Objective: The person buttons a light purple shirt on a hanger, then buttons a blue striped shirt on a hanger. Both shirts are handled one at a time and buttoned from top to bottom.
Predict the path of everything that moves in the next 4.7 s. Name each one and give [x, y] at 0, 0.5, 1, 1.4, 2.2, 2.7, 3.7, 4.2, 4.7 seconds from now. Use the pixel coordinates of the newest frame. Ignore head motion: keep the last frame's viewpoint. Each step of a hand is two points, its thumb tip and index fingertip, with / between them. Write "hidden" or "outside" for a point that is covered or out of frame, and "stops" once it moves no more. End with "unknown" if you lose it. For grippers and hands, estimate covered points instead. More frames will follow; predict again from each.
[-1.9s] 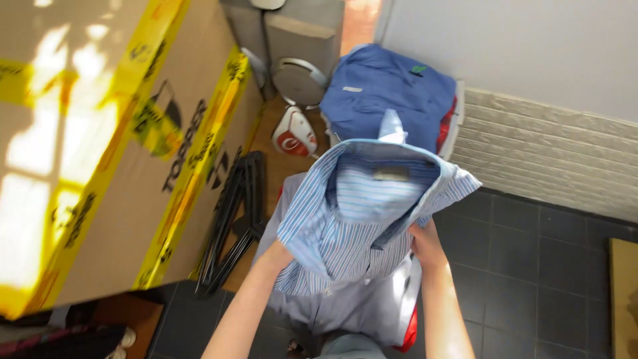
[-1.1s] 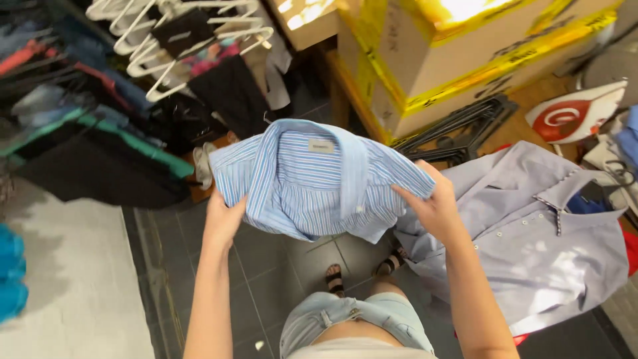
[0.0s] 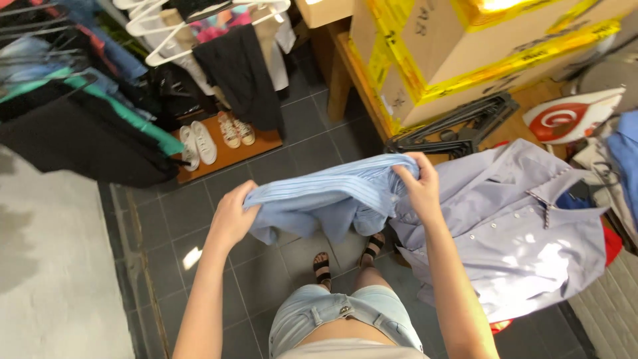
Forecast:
blue striped shirt: [329, 197] [315, 197] [339, 204] [361, 184] [370, 147] [338, 146] [314, 193] [289, 194] [284, 212]
black plastic hanger: hidden hidden hidden [480, 117] [568, 124] [455, 176] [341, 177] [325, 174] [269, 181]
left hand: [259, 201]/[262, 198] [287, 180]/[290, 176] [318, 182]/[312, 179] [341, 175]/[324, 171] [334, 141]/[333, 122] [324, 136]/[320, 126] [328, 185]/[310, 177] [289, 163]/[281, 174] [234, 184]/[224, 192]
right hand: [393, 166]/[399, 156] [423, 174]/[426, 169] [457, 196]/[449, 182] [473, 159]/[473, 175] [593, 164]/[576, 168] [467, 173]/[463, 191] [362, 168]/[354, 186] [318, 212]/[324, 199] [360, 174]/[356, 174]

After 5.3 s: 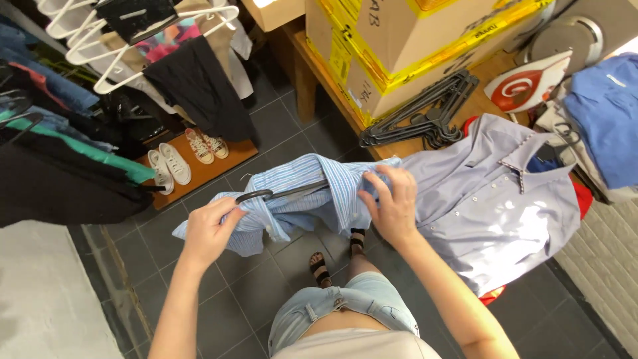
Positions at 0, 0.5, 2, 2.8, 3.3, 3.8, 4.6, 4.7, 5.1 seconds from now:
blue striped shirt: [304, 201] [355, 215] [489, 197] [508, 189] [528, 181] [535, 175] [538, 173] [538, 172] [532, 175]
black plastic hanger: [284, 192] [360, 194] [584, 132] [597, 134] stops
left hand: [244, 208]/[237, 222] [284, 186]/[289, 175] [446, 148]/[453, 133] [530, 144]/[536, 142] [570, 147]/[570, 145] [576, 145]/[573, 143] [571, 156]/[561, 157] [569, 157]/[560, 158] [561, 164]/[553, 163]
right hand: [358, 194]/[363, 175] [436, 228]/[433, 223] [574, 193]/[576, 190] [560, 186]/[561, 179] [559, 171]/[558, 168] [565, 167]/[570, 163] [574, 162]/[575, 156] [575, 161]/[576, 156] [563, 165]/[568, 161]

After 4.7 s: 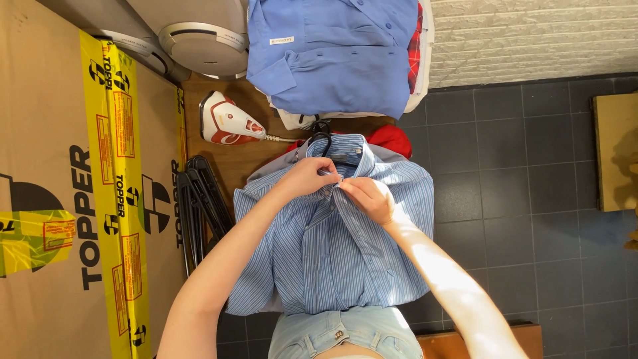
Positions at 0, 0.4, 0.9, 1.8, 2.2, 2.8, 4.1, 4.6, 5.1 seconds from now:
left hand: [339, 178]/[335, 180] [342, 183]/[337, 184] [335, 183]/[336, 182] [334, 188]/[335, 181] [341, 186]/[337, 178] [340, 167]/[340, 158] [341, 206]/[336, 206] [345, 215]/[342, 215] [346, 214]/[343, 212]
right hand: [345, 186]/[340, 183] [343, 192]/[342, 186] [342, 187]/[340, 180] [343, 184]/[341, 179] [345, 180]/[343, 175] [341, 174]/[348, 168] [352, 201]/[354, 198] [346, 214]/[349, 207] [352, 210]/[351, 205]

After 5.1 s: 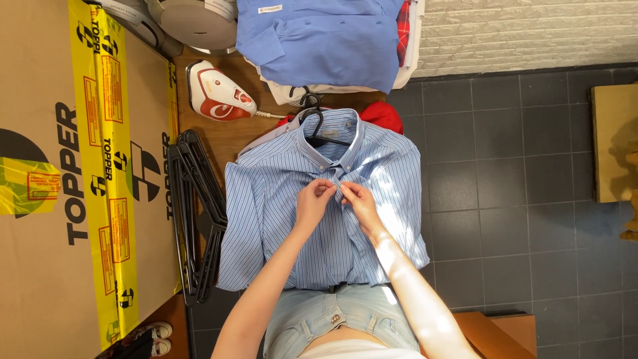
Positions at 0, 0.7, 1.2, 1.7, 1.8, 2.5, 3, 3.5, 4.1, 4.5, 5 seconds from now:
left hand: [336, 188]/[333, 186] [332, 185]/[330, 183] [336, 182]/[333, 181] [334, 183]/[332, 182] [334, 182]/[333, 181] [327, 191]/[327, 190] [321, 210]/[322, 210] [339, 219]/[335, 216] stops
right hand: [342, 186]/[342, 183] [339, 187]/[337, 182] [335, 186]/[338, 182] [336, 183]/[339, 181] [337, 181]/[339, 182] [337, 222]/[345, 209] [346, 219]/[343, 212] [348, 213]/[347, 210] [346, 215]/[347, 211] stops

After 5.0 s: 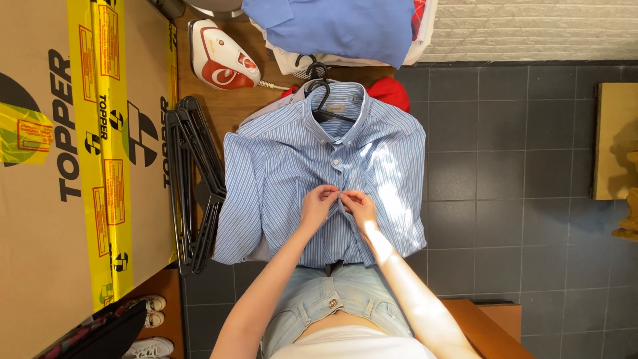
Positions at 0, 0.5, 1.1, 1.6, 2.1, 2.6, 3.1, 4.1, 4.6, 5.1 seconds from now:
left hand: [338, 194]/[337, 191] [343, 190]/[337, 189] [334, 195]/[332, 193] [319, 214]/[317, 210] [334, 223]/[332, 223] [339, 229]/[335, 228] [339, 230]/[336, 226] [334, 228]/[332, 226] [331, 236]/[327, 234] [320, 251]/[326, 241]
right hand: [341, 196]/[344, 192] [342, 196]/[343, 193] [341, 192]/[341, 191] [342, 230]/[344, 220] [344, 221]/[347, 219] [340, 228]/[344, 224] [341, 230]/[340, 225] [337, 233]/[338, 234] [341, 221]/[342, 220] [342, 253]/[349, 253]

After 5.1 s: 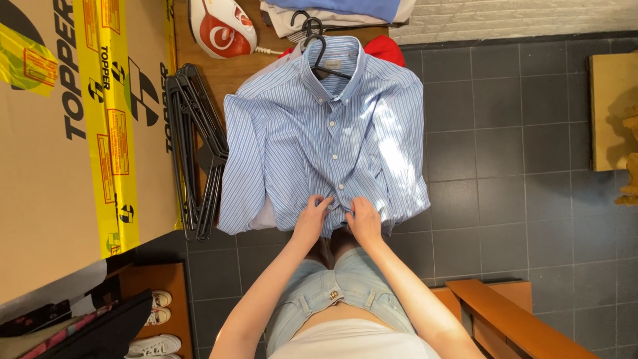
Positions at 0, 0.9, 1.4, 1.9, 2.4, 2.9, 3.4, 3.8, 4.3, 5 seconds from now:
blue striped shirt: [329, 142] [328, 145] [330, 146] [329, 145] [330, 144] [329, 145] [330, 145] [330, 148] [328, 152] [331, 160]
left hand: [325, 210]/[331, 200] [341, 217]/[336, 220] [343, 221]/[341, 220] [340, 219]/[339, 215] [341, 220]/[341, 216] [343, 220]/[339, 215] [341, 221]/[340, 218] [340, 217]/[339, 215] [349, 239]/[341, 233] [326, 261]/[323, 251]
right hand: [347, 215]/[354, 212] [353, 214]/[357, 208] [348, 216]/[350, 214] [343, 219]/[345, 217] [344, 220]/[346, 214] [343, 222]/[345, 218] [345, 221]/[347, 220] [348, 216]/[346, 215] [350, 235]/[350, 229] [389, 231]/[392, 225]

